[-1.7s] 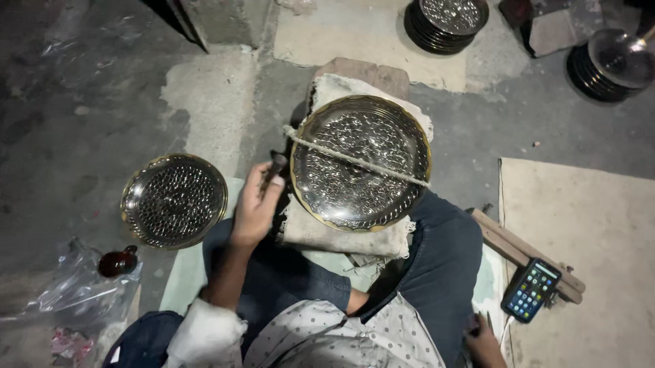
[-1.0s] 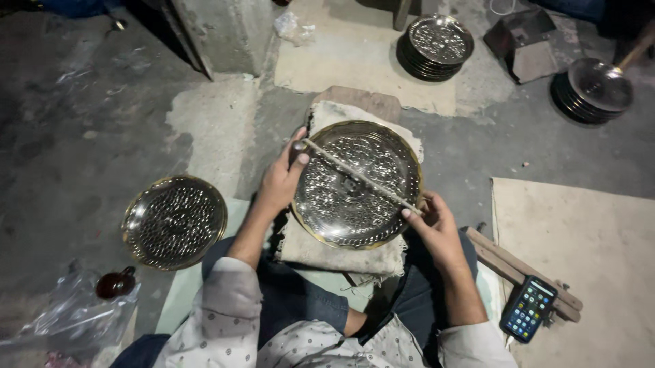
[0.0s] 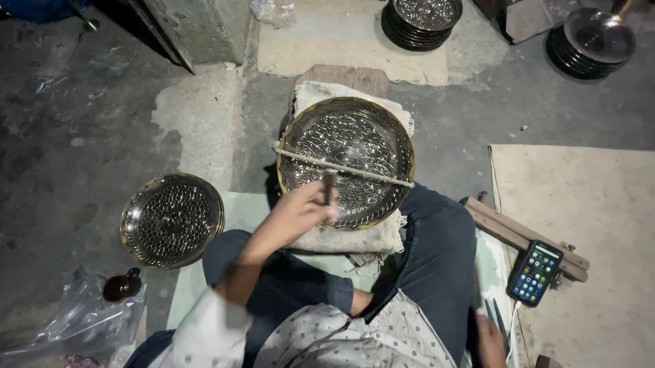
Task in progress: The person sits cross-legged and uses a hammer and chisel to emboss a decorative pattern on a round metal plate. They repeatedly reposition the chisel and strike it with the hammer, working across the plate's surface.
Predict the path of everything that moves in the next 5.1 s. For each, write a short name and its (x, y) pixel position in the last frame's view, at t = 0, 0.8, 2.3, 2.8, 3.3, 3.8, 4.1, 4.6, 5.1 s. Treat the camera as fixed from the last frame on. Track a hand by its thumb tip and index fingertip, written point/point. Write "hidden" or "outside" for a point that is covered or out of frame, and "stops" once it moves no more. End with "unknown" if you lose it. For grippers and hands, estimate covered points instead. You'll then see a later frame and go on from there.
dark metal chisel: (329, 191) (361, 203) (351, 203) (353, 203) (353, 204) (352, 204) stops
wooden striking stick: (478, 291) (438, 212) (444, 225) (470, 218) (412, 225) (411, 228) (432, 221) (420, 218) (405, 215)
left hand: (334, 211)/(337, 195) (348, 223)/(360, 198) (342, 220)/(353, 196) (344, 225)/(355, 199) (339, 224)/(351, 199) stops
right hand: (475, 296)/(466, 302) (424, 251)/(450, 219) (423, 262)/(443, 225) (429, 250)/(456, 221) (416, 266)/(430, 227) (416, 264)/(435, 229) (418, 267)/(434, 229) (434, 264)/(448, 220) (415, 251)/(429, 213)

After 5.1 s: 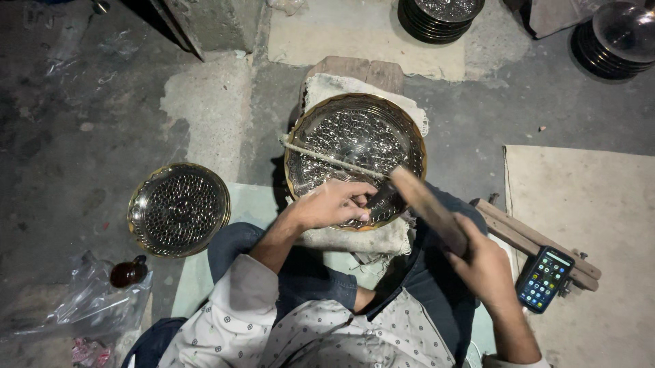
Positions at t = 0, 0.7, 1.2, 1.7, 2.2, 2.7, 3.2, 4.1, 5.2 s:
wooden striking stick: (431, 213) (431, 219) (475, 208) (475, 202) (457, 210) (451, 210) (441, 211) (435, 209) (501, 204)
right hand: (440, 250)/(456, 212) (438, 254)/(456, 221) (449, 252)/(465, 215) (453, 244)/(477, 211) (443, 256)/(459, 218) (450, 257)/(464, 216) (466, 257)/(475, 214) (450, 244)/(467, 206) (461, 231)/(485, 203)

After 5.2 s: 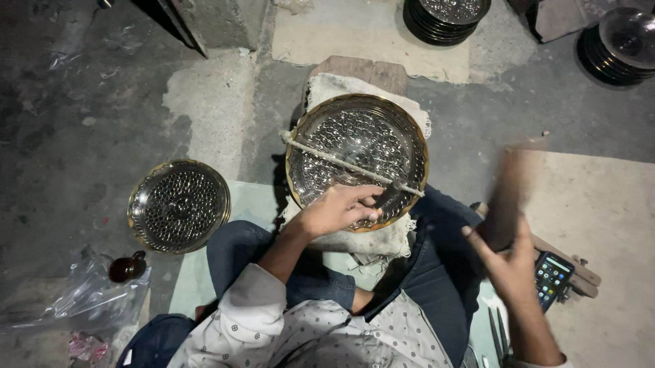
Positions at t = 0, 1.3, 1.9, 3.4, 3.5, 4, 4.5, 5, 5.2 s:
dark metal chisel: (383, 197) (298, 139) (270, 176) (379, 197) stops
wooden striking stick: (507, 208) hidden hidden (445, 220) (446, 222) (463, 219) (452, 222) (443, 221) (444, 223)
pale rope strap: (354, 169) (358, 156) (356, 165) stops
left hand: (374, 213)/(383, 192) (307, 139)/(303, 111) (271, 183)/(272, 170) (367, 221)/(382, 194) stops
right hand: (465, 234)/(491, 206) (415, 190)/(434, 161) (487, 291)/(502, 298) (443, 263)/(460, 224) (441, 260)/(462, 225) (444, 263)/(461, 230) (448, 265)/(465, 231) (460, 269)/(473, 228) (453, 258)/(476, 224)

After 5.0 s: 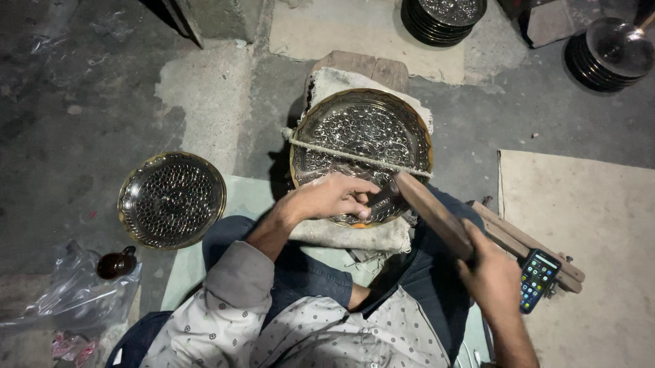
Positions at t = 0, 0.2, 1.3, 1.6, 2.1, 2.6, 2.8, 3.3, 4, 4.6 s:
wooden striking stick: (437, 218) (439, 219) (447, 210) (431, 216) (453, 210) (483, 212) (477, 213) (435, 217) (452, 215) (441, 211)
right hand: (453, 264)/(466, 224) (448, 253)/(469, 220) (442, 253)/(458, 218) (439, 251)/(463, 220) (443, 246)/(468, 221) (443, 248)/(462, 227) (444, 249)/(462, 222) (458, 265)/(468, 227) (454, 254)/(476, 220) (442, 249)/(464, 212)

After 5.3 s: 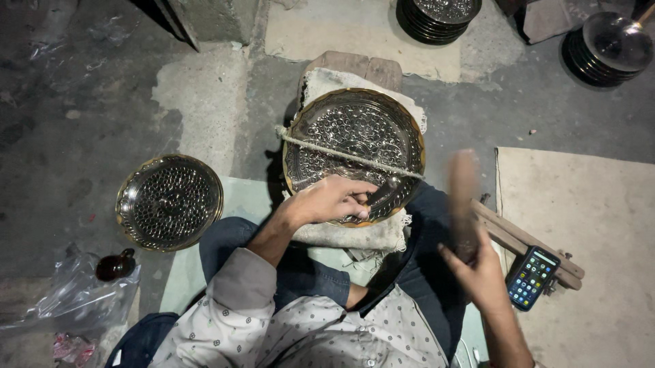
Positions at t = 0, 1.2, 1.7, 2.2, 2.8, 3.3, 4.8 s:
dark metal chisel: (378, 193) (380, 193) (377, 194) (377, 194) (378, 196) (378, 195) (288, 129)
wooden striking stick: (464, 210) (446, 209) (445, 204) (449, 206) (435, 215) (464, 207) hidden
pale rope strap: (352, 158) (352, 158) (352, 158) (352, 158) (352, 158) (352, 158) (363, 144)
left hand: (362, 214)/(379, 192) (366, 213)/(378, 190) (366, 212)/(377, 191) (365, 213)/(379, 192) (366, 213)/(379, 191) (368, 212)/(378, 190) (298, 127)/(295, 105)
right hand: (443, 252)/(464, 217) (456, 251)/(476, 216) (446, 242)/(461, 208) (446, 245)/(464, 212) (447, 247)/(464, 217) (464, 244)/(484, 211) (422, 181)/(431, 165)

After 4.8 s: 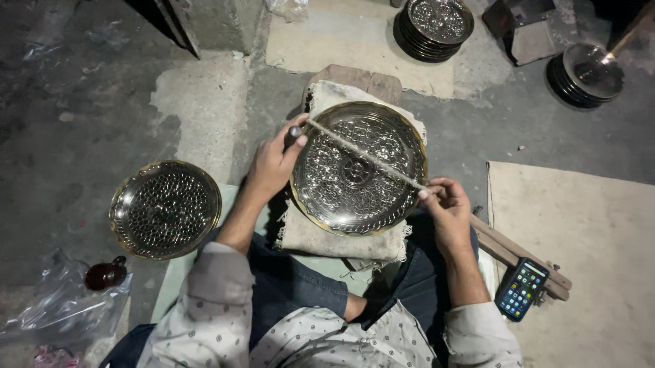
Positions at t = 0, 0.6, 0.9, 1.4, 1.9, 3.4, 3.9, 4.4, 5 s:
dark metal chisel: (291, 139) (258, 173) (321, 183) (365, 207) (363, 209) (369, 212) stops
wooden striking stick: hidden hidden hidden (475, 268) (438, 230) (422, 243) (424, 237) (474, 231) (441, 227)
pale rope strap: (365, 155) (356, 166) stops
left hand: (301, 137)/(299, 115) (265, 182)/(266, 170) (328, 202)/(325, 179) (352, 229)/(366, 202) (352, 228)/(368, 203) (352, 228)/(368, 206) (355, 222)/(369, 200) stops
right hand: (419, 193)/(428, 178) (459, 318)/(467, 317) (439, 319)/(448, 316) (448, 301)/(470, 282) (422, 269)/(452, 236) (431, 293)/(445, 253) (431, 286)/(447, 249) (435, 262)/(455, 243) (425, 269)/(449, 233)

